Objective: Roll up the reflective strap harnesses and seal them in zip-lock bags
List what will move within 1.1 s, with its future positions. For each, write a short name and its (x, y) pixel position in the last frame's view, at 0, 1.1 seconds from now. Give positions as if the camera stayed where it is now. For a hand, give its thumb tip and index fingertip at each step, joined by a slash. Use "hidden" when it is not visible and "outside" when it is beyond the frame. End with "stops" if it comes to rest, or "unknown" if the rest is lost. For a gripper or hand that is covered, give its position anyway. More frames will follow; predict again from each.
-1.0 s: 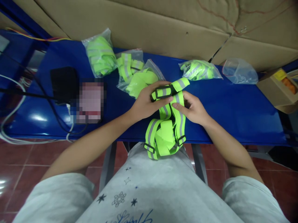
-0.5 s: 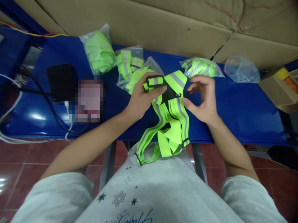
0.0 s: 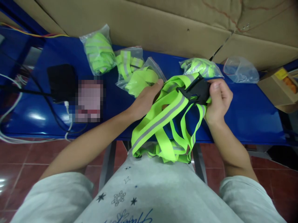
neon green reflective strap harness with black buckle: (171, 115) (171, 126)
right hand: (210, 84)/(200, 89) (170, 114)/(171, 94)

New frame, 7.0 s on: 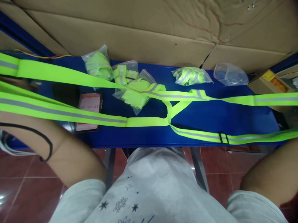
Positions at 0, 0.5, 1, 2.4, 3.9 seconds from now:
neon green reflective strap harness with black buckle: hidden hidden (172, 109) (166, 115) (174, 112)

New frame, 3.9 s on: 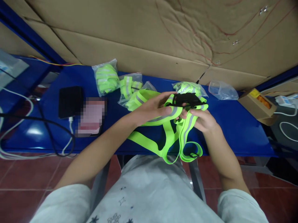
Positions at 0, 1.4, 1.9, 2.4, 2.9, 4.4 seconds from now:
neon green reflective strap harness with black buckle: (175, 121) (169, 125) (169, 125) (170, 124) (174, 125) (171, 128)
left hand: (173, 115)/(181, 96) (179, 110)/(174, 114) (179, 118)/(179, 111) (183, 123)/(182, 114) (186, 136)/(189, 123) (181, 128)/(182, 124)
right hand: (188, 110)/(182, 107) (177, 107)/(170, 108) (174, 111)/(166, 108) (179, 106)/(182, 113) (181, 103)/(181, 100) (176, 117)/(169, 109)

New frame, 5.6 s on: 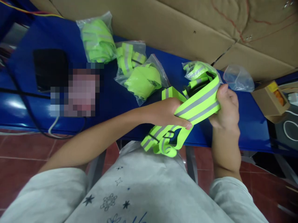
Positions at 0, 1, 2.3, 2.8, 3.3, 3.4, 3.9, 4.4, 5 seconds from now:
neon green reflective strap harness with black buckle: (189, 110) (173, 119) (228, 104) (236, 97) (235, 94) (227, 92) (223, 83) (194, 93) (187, 94)
left hand: (193, 130)/(189, 125) (186, 121)/(187, 119) (188, 123)/(192, 112) (185, 100)/(180, 98) (189, 105)/(183, 100) (183, 100)/(181, 94) (212, 99)/(230, 69) (194, 120)/(197, 108) (189, 118)/(188, 109)
right hand: (223, 82)/(207, 91) (178, 110)/(176, 88) unknown

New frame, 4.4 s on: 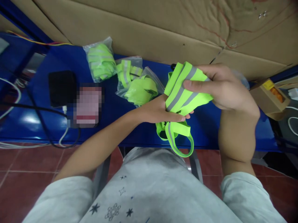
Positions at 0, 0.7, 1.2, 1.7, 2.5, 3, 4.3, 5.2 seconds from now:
neon green reflective strap harness with black buckle: (184, 99) (178, 101) (169, 105) (172, 102) (167, 112) (179, 91) (161, 81) (164, 87)
left hand: (187, 123)/(190, 112) (182, 122)/(182, 113) (171, 89)/(182, 98) (184, 106)/(186, 99) (182, 113)/(180, 105) (181, 113)/(184, 106) (165, 72)/(149, 60) (171, 85)/(153, 68)
right hand: (182, 85)/(183, 88) (177, 70)/(173, 75) (166, 93)/(169, 89) (171, 81)/(170, 78) (165, 103)/(162, 87) (171, 83)/(172, 67) (187, 95)/(179, 88) (180, 121)/(174, 103)

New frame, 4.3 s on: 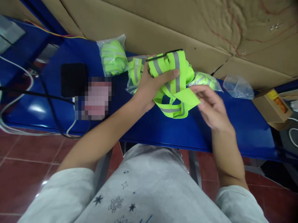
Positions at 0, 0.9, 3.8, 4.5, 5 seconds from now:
neon green reflective strap harness with black buckle: (173, 81) (175, 87) (174, 82) (181, 112) (193, 99)
left hand: (179, 73)/(164, 60) (182, 86)/(166, 68) (179, 83)/(165, 56) (188, 117)/(190, 79) (191, 119)/(189, 88)
right hand: (199, 97)/(191, 89) (190, 121)/(184, 103) (209, 107)/(216, 90) (174, 117)/(177, 91) (191, 93)/(196, 78)

